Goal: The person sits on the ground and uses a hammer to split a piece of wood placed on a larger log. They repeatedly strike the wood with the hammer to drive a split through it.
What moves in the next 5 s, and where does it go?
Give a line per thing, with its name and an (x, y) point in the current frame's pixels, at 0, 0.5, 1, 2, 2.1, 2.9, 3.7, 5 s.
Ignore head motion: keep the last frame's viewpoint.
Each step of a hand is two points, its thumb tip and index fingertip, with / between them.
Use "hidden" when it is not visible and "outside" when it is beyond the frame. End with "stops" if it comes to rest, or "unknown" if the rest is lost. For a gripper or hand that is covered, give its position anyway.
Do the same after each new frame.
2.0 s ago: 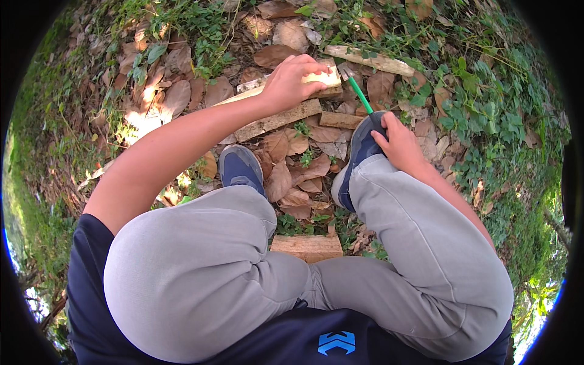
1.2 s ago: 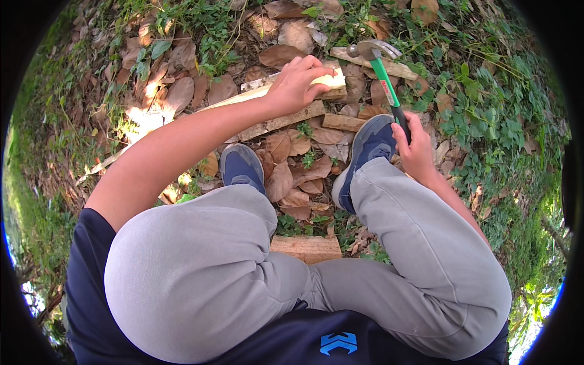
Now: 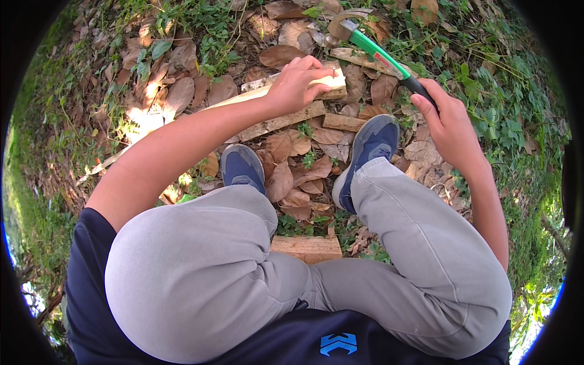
green-handled claw hammer: (381, 57) (376, 65) (372, 73) (372, 65) (373, 67) (372, 80) hidden (392, 78)
long thin wooden strip: (233, 100) (232, 100) (233, 100) (231, 101) (232, 100) (232, 100) (203, 142) (190, 119)
left hand: (326, 88)/(335, 75) (327, 88)/(334, 74) (328, 88)/(335, 75) (327, 88)/(336, 74) (327, 88)/(336, 74) (326, 87)/(335, 73) (119, 117)/(128, 94) (265, 92)/(269, 75)
right hand: (415, 97)/(415, 91) (408, 103)/(411, 101) (403, 107)/(406, 102) (401, 106)/(404, 100) (400, 107)/(403, 101) (397, 111)/(403, 108) unknown

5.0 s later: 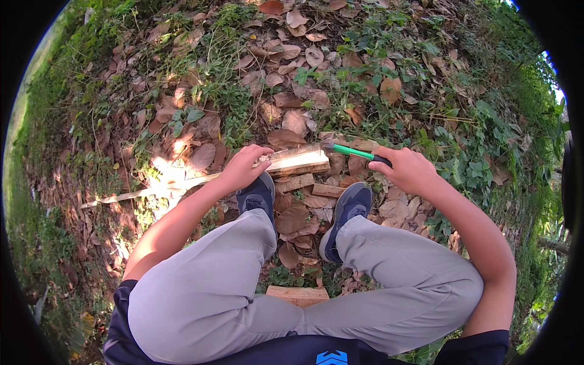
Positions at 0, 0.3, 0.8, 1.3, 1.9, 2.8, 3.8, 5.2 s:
green-handled claw hammer: (357, 152) (376, 141) (349, 156) (348, 159) (341, 172) (345, 177) (348, 168) (336, 129)
left hand: (269, 165)/(271, 152) (298, 167)/(301, 151) (310, 166)/(316, 147) (298, 169)/(301, 157) (289, 167)/(296, 159) (298, 170)/(298, 161) (292, 166)/(297, 152) (291, 171)/(288, 145)
right hand: (374, 166)/(382, 161) (400, 163)/(403, 155) (366, 183)/(368, 174) (365, 185)/(369, 173) (360, 198)/(364, 188) (356, 206)/(360, 196) (357, 198)/(361, 190) (344, 146)/(354, 150)

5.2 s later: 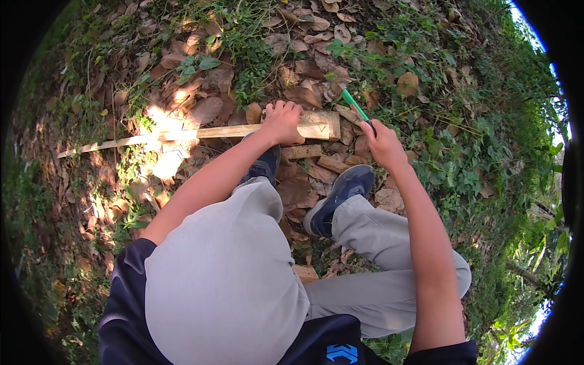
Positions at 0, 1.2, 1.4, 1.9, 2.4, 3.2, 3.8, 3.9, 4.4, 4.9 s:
green-handled claw hammer: (357, 108) (355, 106) (355, 107) (388, 131) (311, 70) (302, 77) (304, 83) (304, 81) (392, 130) (353, 149)
short pale split wood piece: (351, 116) (351, 116) (353, 119) (378, 136) (306, 93) (299, 108) (298, 114) (276, 115) stops
left hand: (299, 140)/(301, 114) (298, 140)/(303, 114) (299, 139)/(303, 114) (299, 139)/(303, 115) (301, 139)/(303, 115) (300, 139)/(301, 117) (301, 138)/(305, 115) (301, 136)/(307, 113) (315, 139)/(322, 121) (323, 131)/(322, 125)
right hand: (362, 126)/(369, 132) (372, 130)/(373, 123) (374, 131)/(374, 121) (402, 152)/(402, 135) (332, 103)/(334, 88) (319, 109)/(317, 99) (319, 110)/(317, 105) (320, 109)/(320, 103) (396, 170)/(402, 173) (352, 176)/(349, 184)

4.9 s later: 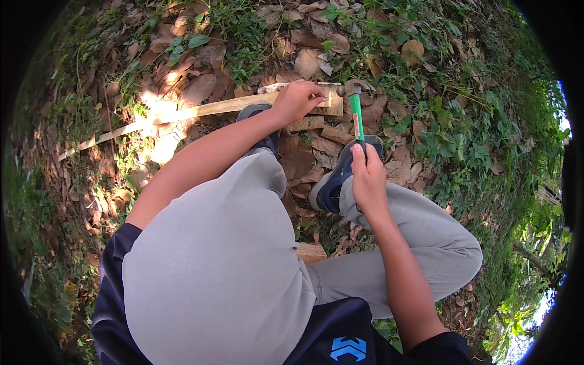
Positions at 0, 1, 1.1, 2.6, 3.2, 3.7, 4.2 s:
green-handled claw hammer: (357, 119) (346, 116) (342, 120) (344, 119) (345, 114) (337, 118) (345, 111)
right hand: (357, 147)/(354, 156) (344, 146)/(350, 147) (343, 148)/(348, 147) (340, 148)/(344, 149) (339, 144)/(343, 148) (339, 144)/(344, 149) (344, 137)/(343, 149)

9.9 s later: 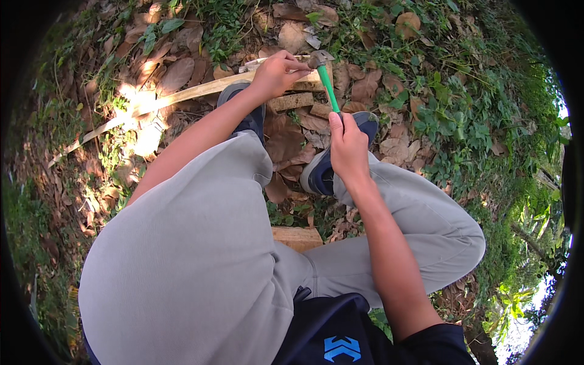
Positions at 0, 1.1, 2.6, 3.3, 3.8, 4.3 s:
green-handled claw hammer: (328, 89) (341, 82) (345, 73) (337, 90) (342, 80) (338, 78)
right hand: (333, 113)/(336, 124) (340, 110)/(340, 123) (347, 108)/(339, 120) (344, 112)/(339, 125) (347, 109)/(341, 117) (341, 109)/(336, 119)

